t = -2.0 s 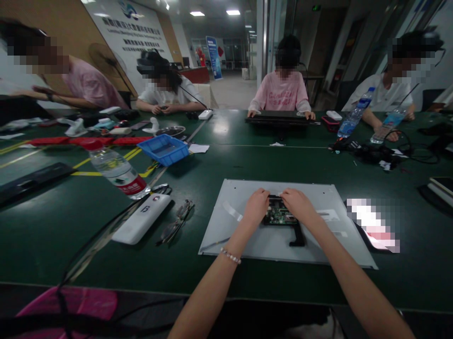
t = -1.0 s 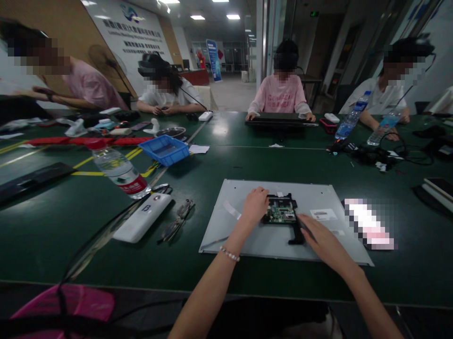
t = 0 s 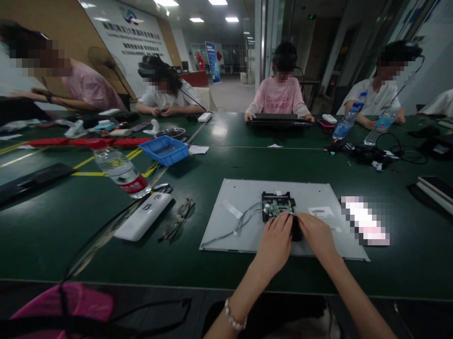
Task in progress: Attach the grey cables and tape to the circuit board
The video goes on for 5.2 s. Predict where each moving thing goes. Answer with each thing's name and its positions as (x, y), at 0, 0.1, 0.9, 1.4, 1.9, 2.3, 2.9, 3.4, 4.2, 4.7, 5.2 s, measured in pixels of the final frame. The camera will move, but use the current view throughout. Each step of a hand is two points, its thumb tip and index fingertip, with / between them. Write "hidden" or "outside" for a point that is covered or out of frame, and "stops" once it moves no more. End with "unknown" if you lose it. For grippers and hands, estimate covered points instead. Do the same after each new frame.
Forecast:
left hand: (290, 237)/(295, 219) (290, 237)/(295, 218) (293, 237)/(296, 219) (294, 241)/(298, 224) (295, 242)/(299, 223) (301, 234)/(301, 214) stops
right hand: (301, 221)/(294, 217) (302, 221)/(294, 217) (303, 222)/(295, 215) (305, 225)/(295, 217) (306, 224)/(297, 217) (302, 221)/(297, 220) (304, 221)/(297, 215) (303, 219)/(297, 214) (306, 229)/(295, 217) stops

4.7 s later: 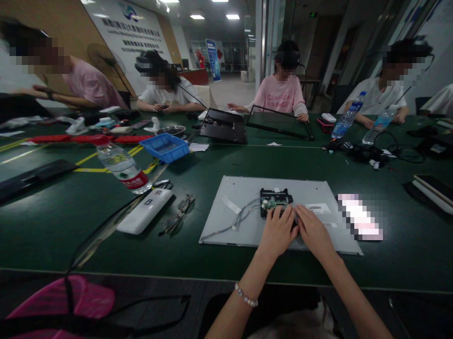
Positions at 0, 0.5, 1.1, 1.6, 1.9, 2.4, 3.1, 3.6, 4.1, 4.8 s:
left hand: (298, 227)/(296, 212) (298, 227)/(297, 212) (298, 227)/(296, 211) (298, 228)/(295, 209) (298, 227)/(295, 209) (298, 227)/(296, 209) (297, 227)/(296, 212) (250, 214)/(249, 199) (239, 223)/(242, 212) (238, 218)/(244, 214)

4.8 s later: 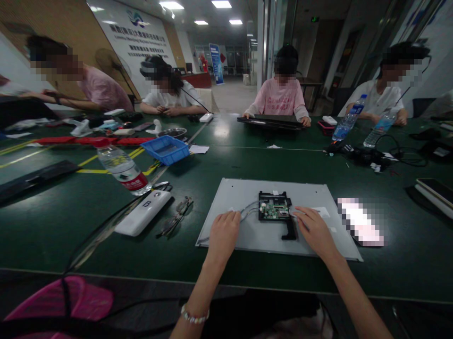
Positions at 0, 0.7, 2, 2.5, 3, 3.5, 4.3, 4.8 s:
long white tape strip: (233, 212) (236, 213) (235, 212) (234, 213) (236, 213) (240, 216) stops
left hand: (236, 221)/(241, 217) (247, 229)/(246, 217) (244, 233)/(246, 218) (244, 233)/(247, 219) (241, 230)/(245, 215) (240, 222)/(238, 208) (241, 221)/(240, 211) (250, 224)/(249, 213)
right hand: (301, 221)/(292, 213) (291, 223)/(281, 212) (248, 226)/(243, 223) (249, 233)/(243, 229) (249, 235)/(244, 232) (250, 233)/(243, 225) (253, 236)/(243, 225) (295, 225)/(293, 212)

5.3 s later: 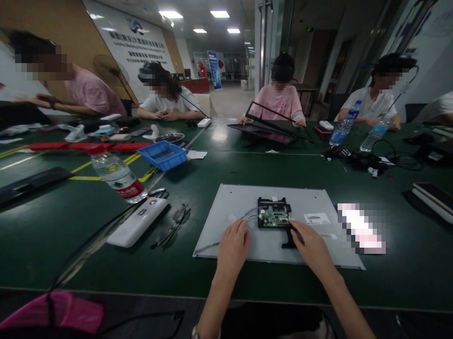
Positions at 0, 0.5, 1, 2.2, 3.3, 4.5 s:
grey cables: (247, 218) (247, 218) (247, 218) (234, 229) (213, 245) (213, 245)
left hand: (247, 232)/(249, 223) (241, 230)/(246, 225) (233, 232)/(240, 225) (228, 229)/(235, 223) (254, 230)/(255, 212) (271, 231)/(273, 210)

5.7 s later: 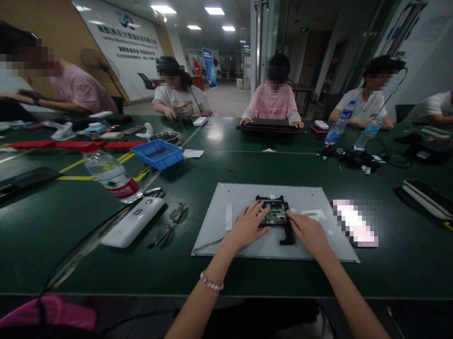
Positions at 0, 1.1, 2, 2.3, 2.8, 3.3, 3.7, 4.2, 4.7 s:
short white tape piece: (293, 211) (293, 213) (294, 218) (295, 219) (297, 221) stops
grey cables: (213, 243) (213, 243) (213, 243) (213, 243) (238, 224) (236, 225) stops
left hand: (269, 229)/(271, 208) (269, 229)/(271, 209) (269, 228)/(269, 205) (250, 228)/(249, 207) (241, 228)/(242, 214) (238, 229)/(241, 217) (238, 238)/(240, 218) (232, 240)/(236, 223) (230, 235)/(235, 224)
right hand: (295, 222)/(287, 214) (296, 230)/(287, 216) (300, 230)/(292, 220) (301, 227)/(294, 219) (306, 228)/(296, 221) (304, 227)/(297, 223) stops

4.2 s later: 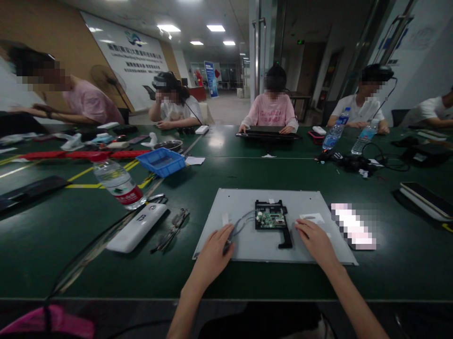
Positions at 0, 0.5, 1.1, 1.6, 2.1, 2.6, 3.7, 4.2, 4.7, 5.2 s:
long white tape strip: (226, 220) (226, 222) (227, 222) (228, 223) (244, 214) (246, 217) (247, 222) (245, 218) (240, 213) (241, 216)
short white tape piece: (297, 223) (297, 224) (299, 226) (299, 226) (300, 223) (293, 216) (295, 220) (298, 223) (294, 221) (288, 215)
grey cables: (235, 232) (235, 232) (235, 231) (235, 231) (249, 214) stops
left hand: (232, 244)/(236, 227) (230, 238)/(235, 228) (231, 240)/(236, 229) (225, 239)/(232, 227) (250, 227)/(258, 217) (246, 222)/(249, 212) (244, 227)/(245, 213) (250, 230)/(250, 219) (247, 228)/(250, 222) (262, 225)/(262, 215)
right hand: (301, 231)/(294, 227) (301, 231)/(293, 225) (294, 177)/(301, 154) (292, 191)/(288, 181) (302, 219)/(295, 213) (298, 220)/(289, 215) (300, 225)/(293, 218) (302, 229)/(296, 226) (298, 222)/(293, 222) (292, 217)/(289, 213)

